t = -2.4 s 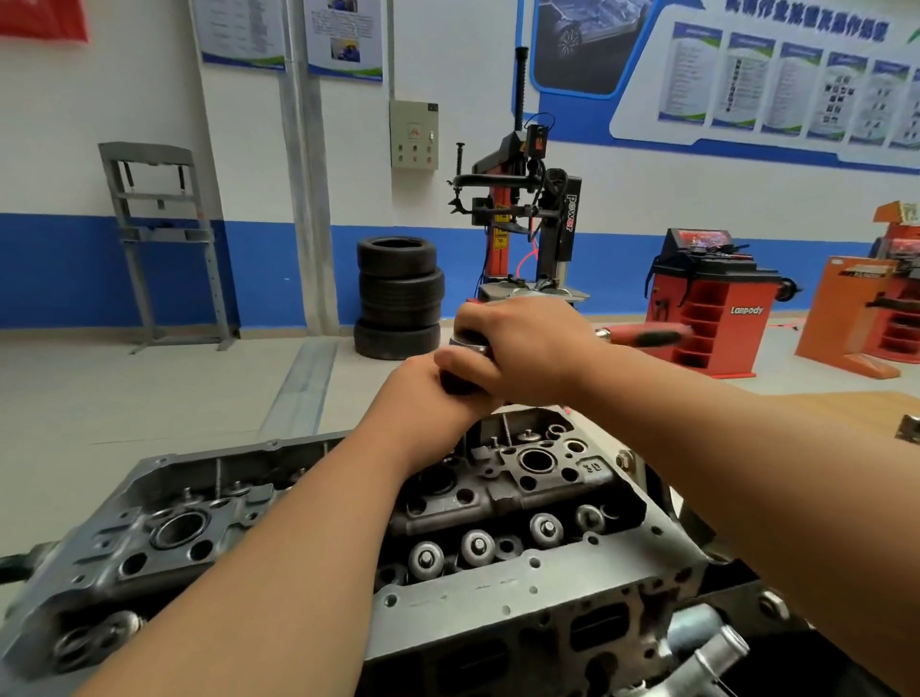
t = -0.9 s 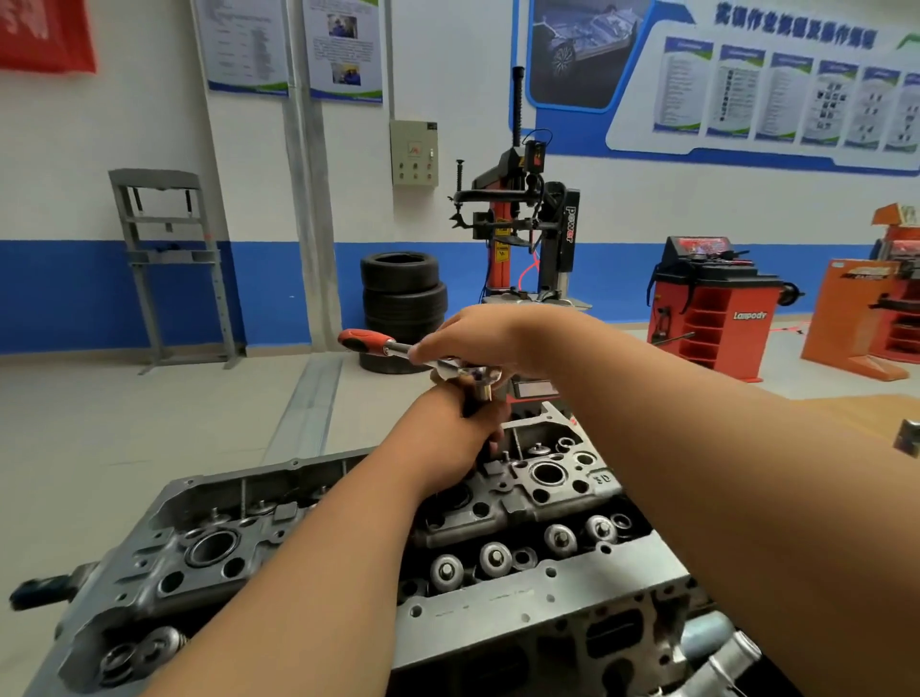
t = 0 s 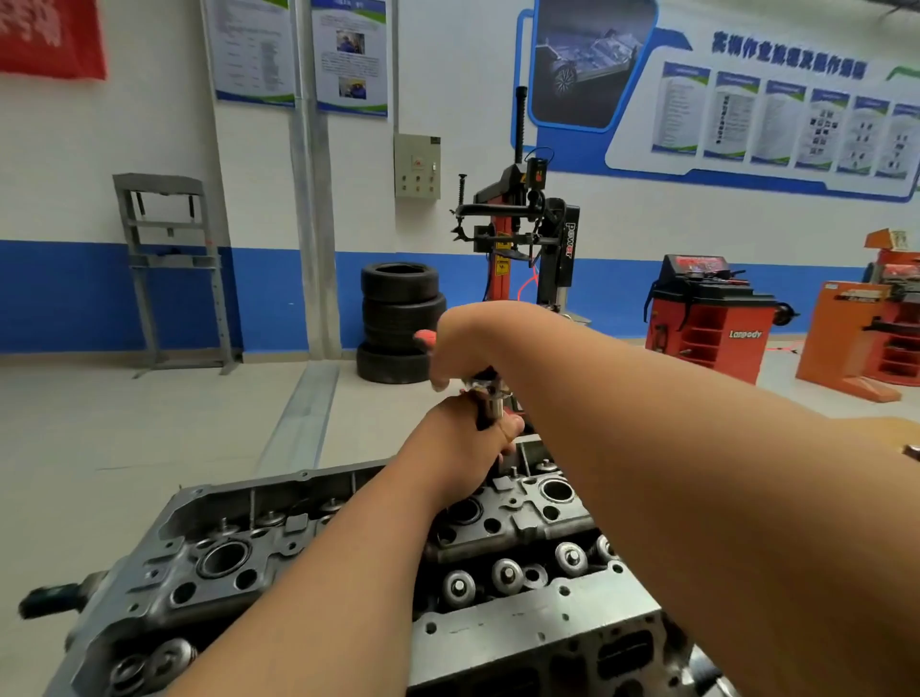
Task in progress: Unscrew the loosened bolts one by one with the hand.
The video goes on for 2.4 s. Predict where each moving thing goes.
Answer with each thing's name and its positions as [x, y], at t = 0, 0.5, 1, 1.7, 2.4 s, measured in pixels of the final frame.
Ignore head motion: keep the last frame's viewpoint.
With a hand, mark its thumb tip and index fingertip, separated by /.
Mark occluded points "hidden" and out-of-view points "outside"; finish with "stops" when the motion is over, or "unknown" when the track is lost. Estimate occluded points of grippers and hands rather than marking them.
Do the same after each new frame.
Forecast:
red-handled ratchet socket wrench: [467, 374] [586, 487] [640, 406] [539, 495] [627, 401]
left hand: [510, 413]/[502, 441] [520, 423]/[515, 447] [525, 423]/[519, 435] [514, 438]/[518, 451] [521, 440]/[516, 450]
right hand: [439, 379]/[454, 369] [647, 369]/[603, 373] [682, 429]/[662, 367] [465, 416]/[503, 369] [536, 327]/[561, 345]

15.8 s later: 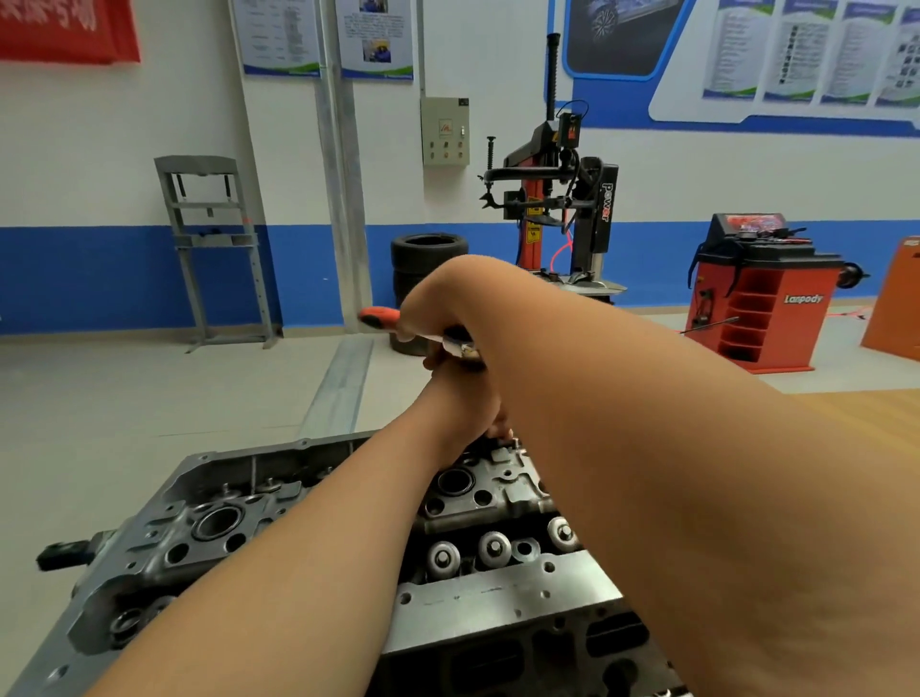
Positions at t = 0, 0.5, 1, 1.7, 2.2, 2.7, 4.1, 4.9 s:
red-handled ratchet socket wrench: hidden [602, 351] [673, 397] [524, 336] [527, 358] [553, 332] [579, 351] [560, 336]

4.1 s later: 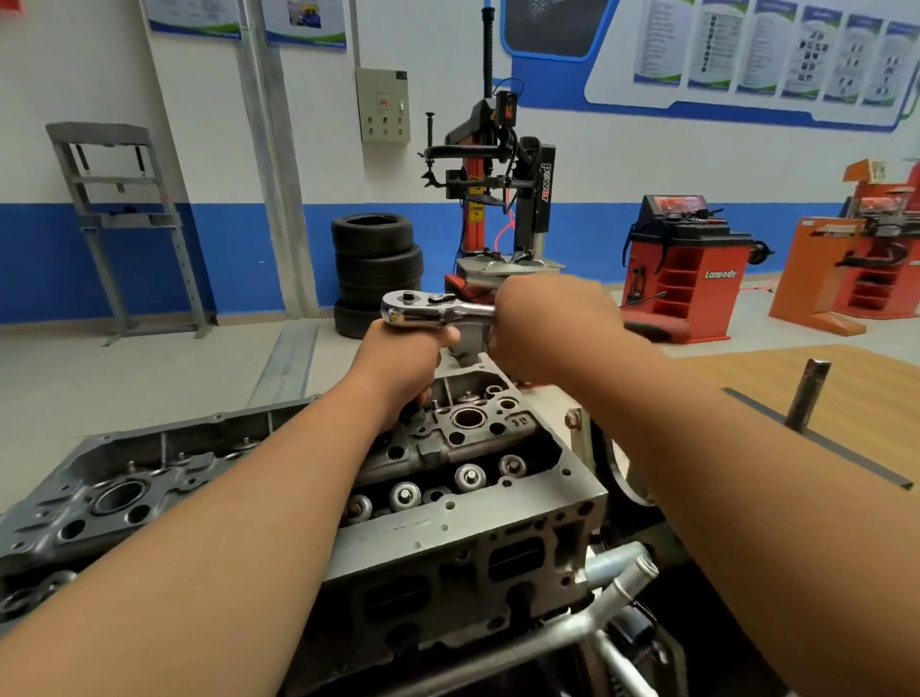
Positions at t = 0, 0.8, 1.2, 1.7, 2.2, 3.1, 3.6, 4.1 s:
red-handled ratchet socket wrench: [489, 313] [471, 301] [470, 334] [425, 303] [444, 293] [475, 295] [452, 295] [490, 336]
left hand: [454, 335]/[452, 337] [412, 283]/[432, 329] [389, 283]/[430, 326] [435, 282]/[431, 336] [419, 281]/[425, 333] [431, 284]/[433, 336] [415, 277]/[428, 336] [396, 276]/[431, 331]
right hand: [509, 326]/[515, 331] [480, 316]/[485, 300] [466, 384]/[479, 321] [432, 305]/[420, 294] [456, 301]/[448, 281] [500, 315]/[475, 280] [477, 309]/[458, 281] [475, 382]/[488, 319]

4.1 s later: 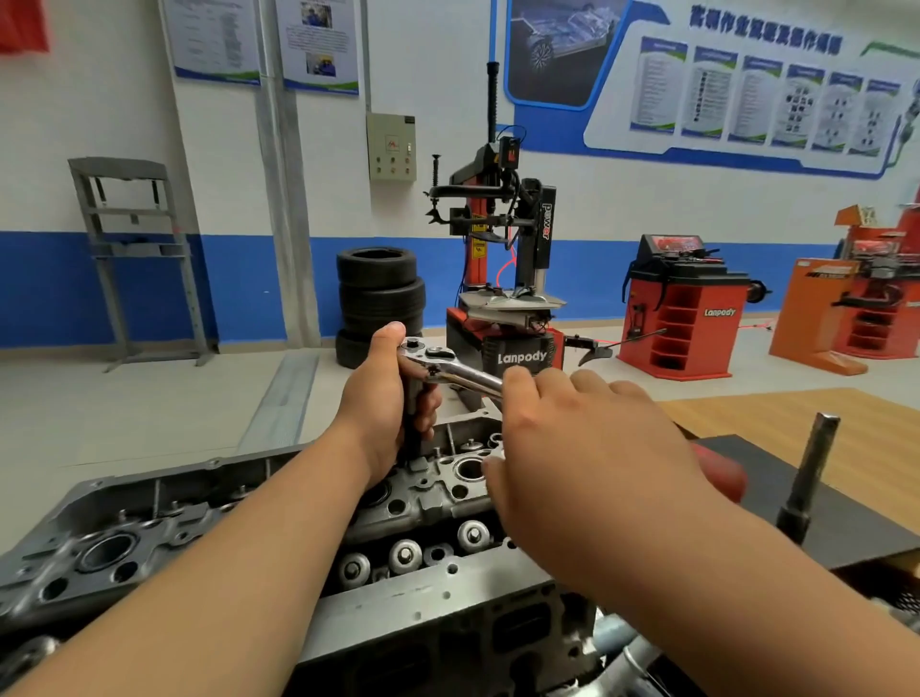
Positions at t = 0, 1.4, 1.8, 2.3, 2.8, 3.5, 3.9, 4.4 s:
red-handled ratchet socket wrench: [496, 387] [521, 363] [509, 363] [408, 336] [502, 349] [430, 346] [466, 344] [457, 388]
left hand: [402, 323]/[436, 378] [412, 326]/[428, 387] [426, 328]/[437, 383] [436, 337]/[425, 385] [434, 326]/[426, 385] [448, 330]/[433, 377] [436, 326]/[430, 381] [396, 321]/[434, 364]
right hand: [481, 438]/[494, 372] [539, 396]/[533, 350] [530, 403]/[524, 357] [413, 368]/[402, 321] [521, 375]/[520, 336] [451, 346]/[462, 353] [482, 363]/[489, 359] [488, 418]/[484, 417]

